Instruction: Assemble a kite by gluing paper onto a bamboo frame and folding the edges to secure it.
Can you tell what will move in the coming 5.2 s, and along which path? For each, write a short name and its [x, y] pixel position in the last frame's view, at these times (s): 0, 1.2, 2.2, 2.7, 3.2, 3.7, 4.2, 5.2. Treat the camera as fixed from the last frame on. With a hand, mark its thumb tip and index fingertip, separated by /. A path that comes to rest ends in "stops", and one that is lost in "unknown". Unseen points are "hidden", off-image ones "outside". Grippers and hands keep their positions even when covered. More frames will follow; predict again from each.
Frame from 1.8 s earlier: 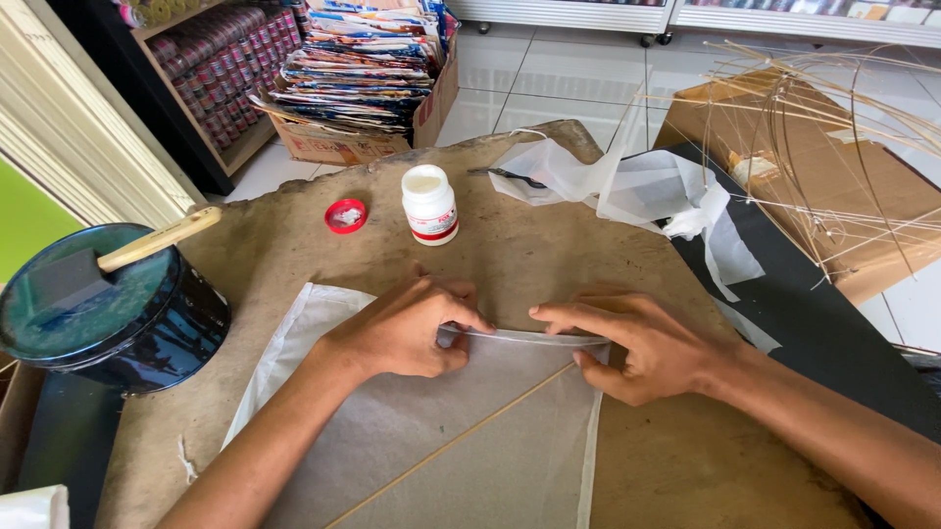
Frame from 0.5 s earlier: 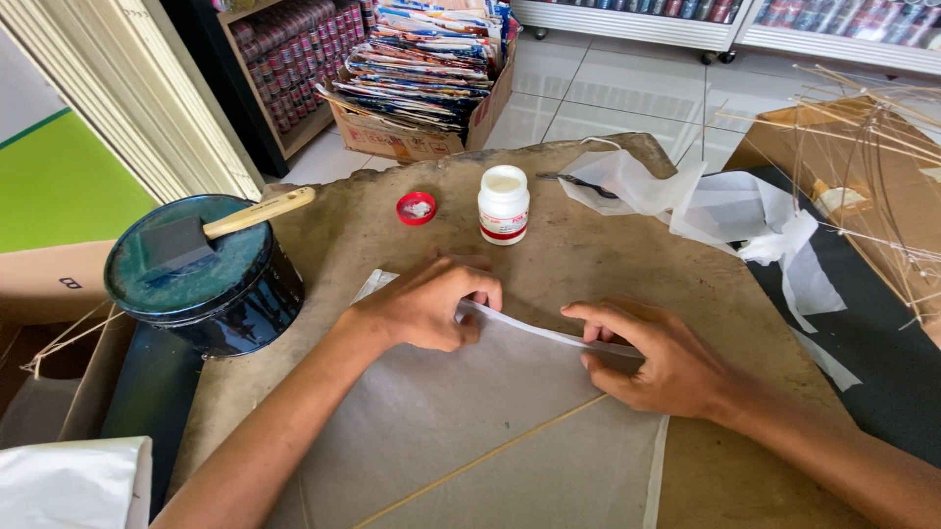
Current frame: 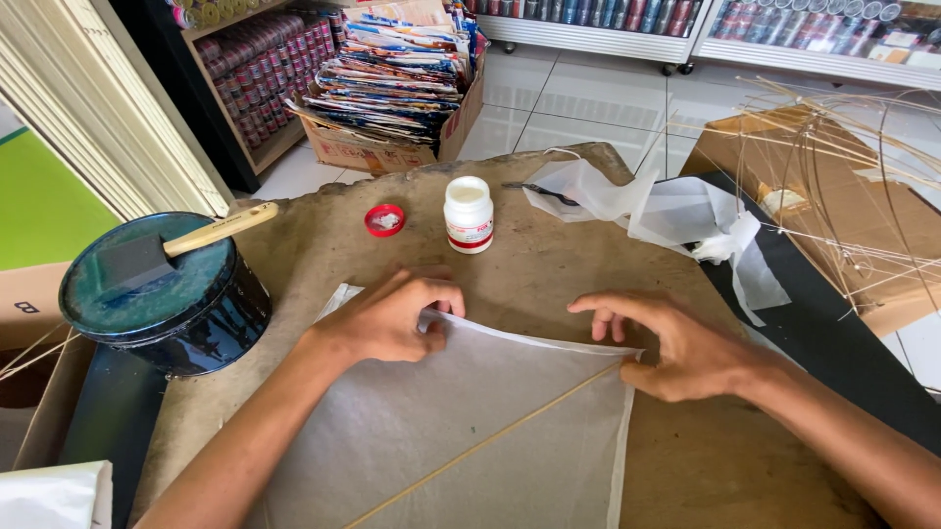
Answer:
white paper kite with bamboo frame: [453, 441] [516, 447] [530, 450] [532, 450] [534, 447] [532, 447] [525, 446] [519, 443]
left hand: [437, 333]/[448, 330] [459, 331]/[492, 325] [489, 333]/[504, 318] [492, 332]/[498, 320] [500, 340]/[505, 321] [502, 338]/[507, 319] [501, 340]/[508, 325] [506, 342]/[509, 343]
right hand: [633, 366]/[572, 306] [669, 333]/[618, 287] [547, 351]/[521, 292] [536, 346]/[515, 282] [531, 344]/[504, 278] [534, 343]/[507, 274] [542, 352]/[514, 280] [586, 363]/[546, 298]

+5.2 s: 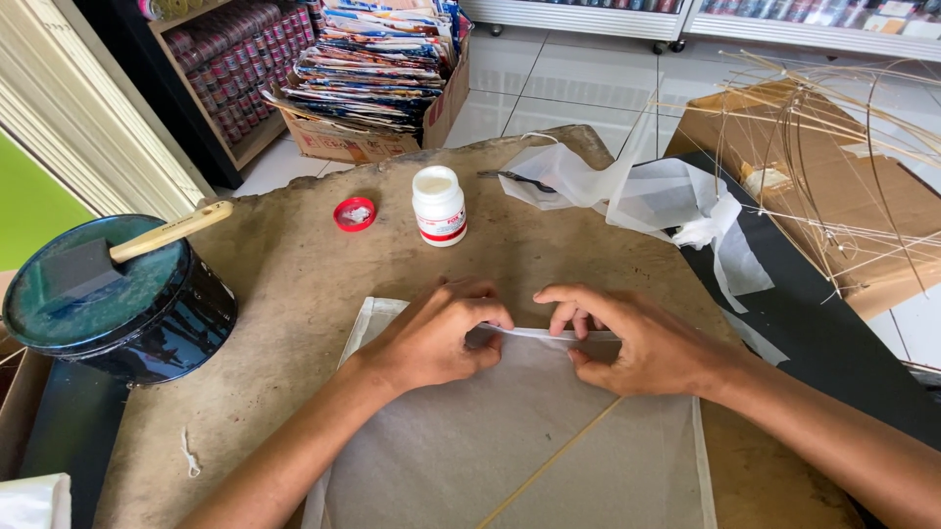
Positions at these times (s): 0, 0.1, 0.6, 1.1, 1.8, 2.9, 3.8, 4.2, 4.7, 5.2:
white paper kite with bamboo frame: [510, 445] [512, 444] [510, 446] [510, 447] [511, 448] [509, 446] [505, 446] [504, 445] [526, 442] [533, 434]
left hand: [495, 340]/[498, 341] [496, 340]/[499, 344] [498, 340]/[499, 347] [500, 342]/[501, 353] [499, 349]/[498, 357] [497, 347]/[498, 353] [498, 351]/[511, 355] [523, 364]/[552, 351] [501, 338]/[499, 327] [379, 305]/[406, 294]
right hand: [577, 360]/[535, 293] [579, 359]/[534, 294] [578, 359]/[530, 300] [577, 360]/[529, 306] [580, 360]/[528, 307] [586, 359]/[530, 304] [613, 355]/[547, 292] [611, 356]/[548, 296] [613, 349]/[561, 289] [571, 353]/[543, 293]

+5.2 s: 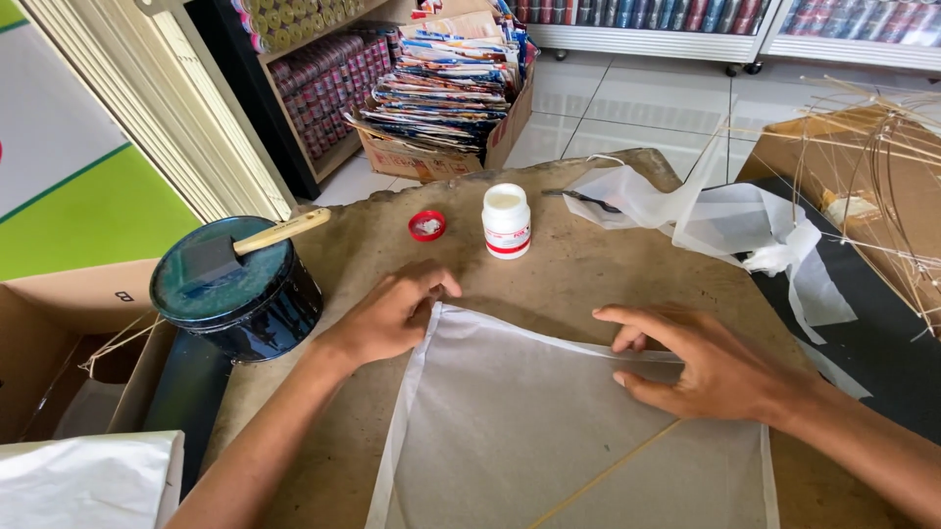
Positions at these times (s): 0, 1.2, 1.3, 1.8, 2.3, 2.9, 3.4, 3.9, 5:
white paper kite with bamboo frame: [576, 456] [560, 466] [562, 466] [566, 466] [566, 467] [566, 469] [568, 470] [567, 470] [557, 473]
left hand: [435, 316]/[460, 308] [422, 337]/[454, 318] [418, 336]/[450, 317] [415, 331]/[443, 319] [418, 329]/[439, 322] [418, 333]/[441, 324] [425, 333]/[438, 328] [423, 336]/[433, 334] [424, 330]/[427, 328]
right hand: [620, 379]/[594, 317] [495, 357]/[468, 294] [491, 358]/[464, 295] [474, 340]/[453, 286] [466, 339]/[445, 281] [461, 340]/[438, 287] [466, 339]/[439, 291] [463, 347]/[441, 293] [485, 351]/[450, 295]

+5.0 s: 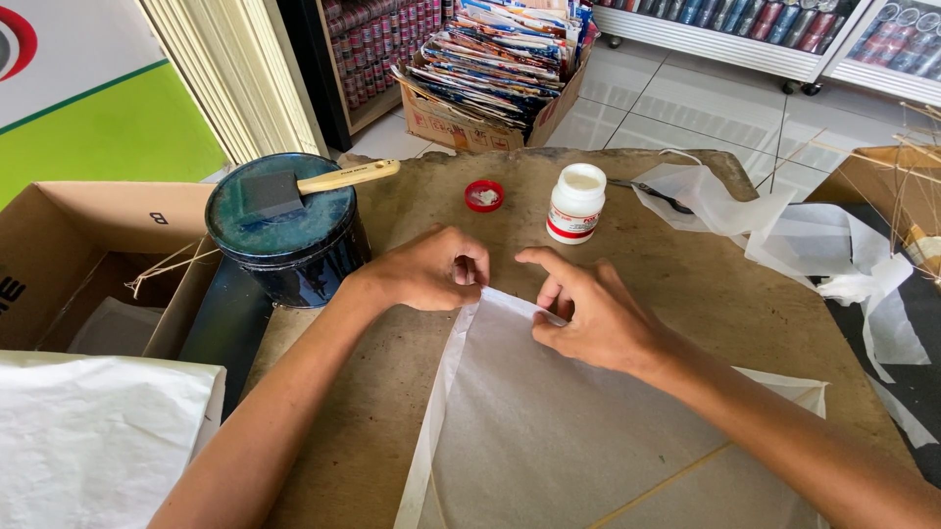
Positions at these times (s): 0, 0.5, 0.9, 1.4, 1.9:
right hand: [543, 324]/[515, 262] [566, 327]/[530, 268] [568, 331]/[533, 274] [577, 342]/[547, 278] [600, 343]/[570, 284]

